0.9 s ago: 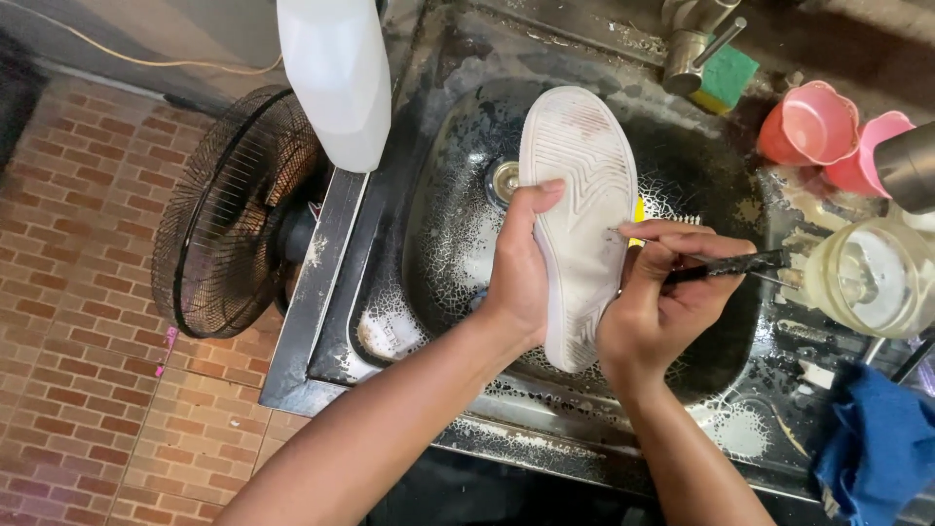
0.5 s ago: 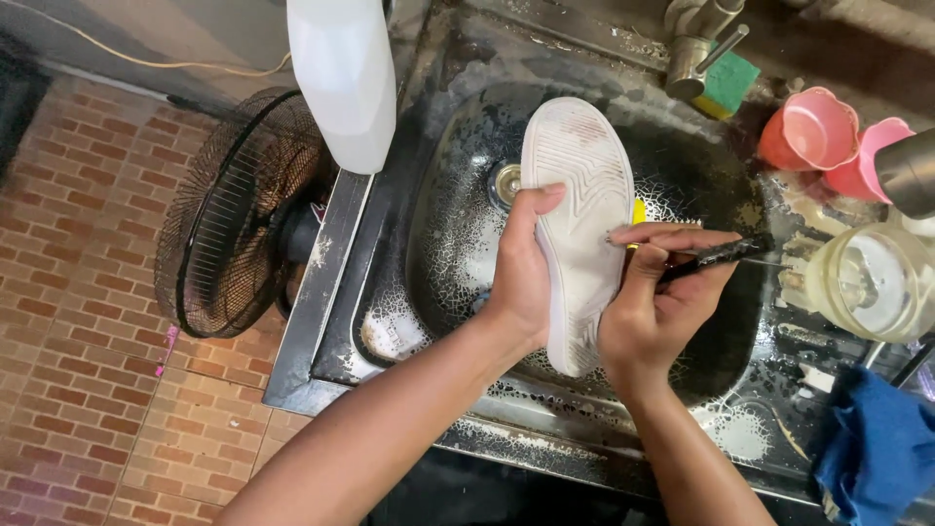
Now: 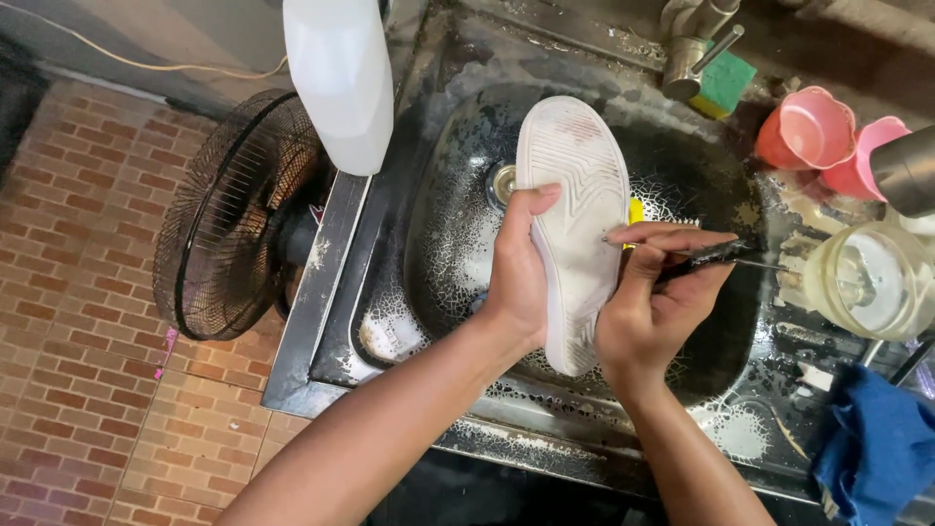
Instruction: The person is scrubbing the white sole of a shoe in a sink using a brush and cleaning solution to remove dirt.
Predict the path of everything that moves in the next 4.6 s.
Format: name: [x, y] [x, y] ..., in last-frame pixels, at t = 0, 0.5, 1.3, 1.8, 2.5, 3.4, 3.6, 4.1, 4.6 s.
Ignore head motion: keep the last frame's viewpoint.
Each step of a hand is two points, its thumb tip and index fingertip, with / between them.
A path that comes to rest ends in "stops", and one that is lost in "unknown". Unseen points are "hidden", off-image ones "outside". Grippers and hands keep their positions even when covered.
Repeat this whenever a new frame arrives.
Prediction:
white shoe: [576, 231] [571, 224] [572, 218] [572, 221] [573, 219] [586, 210] [602, 220] [597, 241] [603, 250]
small black brush: [692, 262] [695, 255] [675, 269] [692, 258] [688, 263] [657, 245] [660, 286] [911, 284] [686, 231]
left hand: [558, 187]/[600, 179] [554, 188]/[596, 178] [554, 182]/[596, 173] [547, 184]/[588, 174] [555, 185]/[596, 176] [581, 180]/[600, 180] [596, 187]/[611, 186] [617, 179]/[618, 181] [619, 182]/[626, 201]
right hand: [652, 235]/[659, 245] [650, 224]/[656, 240] [644, 229]/[653, 246] [648, 223]/[656, 241] [648, 225]/[654, 245] [665, 261]/[665, 245] [673, 309]/[671, 290] [923, 311]/[912, 295] [729, 193]/[723, 235]

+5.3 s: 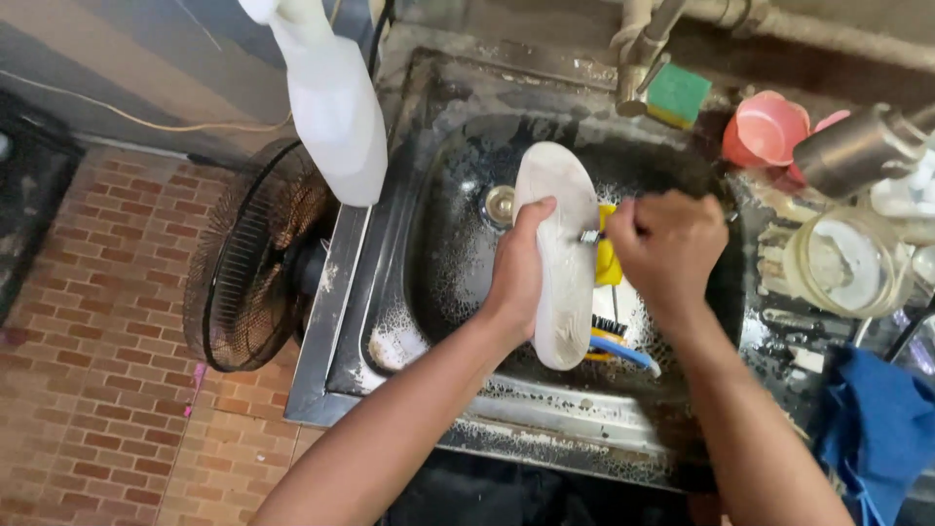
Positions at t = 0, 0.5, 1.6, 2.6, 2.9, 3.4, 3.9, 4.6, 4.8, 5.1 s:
white shoe: [562, 253] [564, 249] [562, 255] [567, 260] [575, 267] [583, 258] [590, 259] [576, 252] [585, 263] [586, 266]
small black brush: [602, 235] [610, 220] [608, 224] [622, 215] [626, 217] [634, 197] [635, 213] [636, 229] [626, 230] [623, 233]
left hand: [560, 189]/[581, 214] [565, 195]/[584, 219] [563, 199]/[582, 222] [569, 199]/[589, 219] [581, 206]/[599, 226] [588, 182]/[615, 205] [585, 174]/[616, 193] [560, 181]/[617, 198] [565, 182]/[615, 199] [581, 195]/[608, 222]
right hand: [626, 202]/[639, 252] [624, 203]/[638, 249] [625, 200]/[642, 251] [642, 196]/[661, 245] [642, 195]/[657, 245] [655, 188]/[657, 232] [668, 190]/[664, 243] [675, 195]/[671, 255] [669, 198]/[668, 257] [664, 198]/[670, 255]

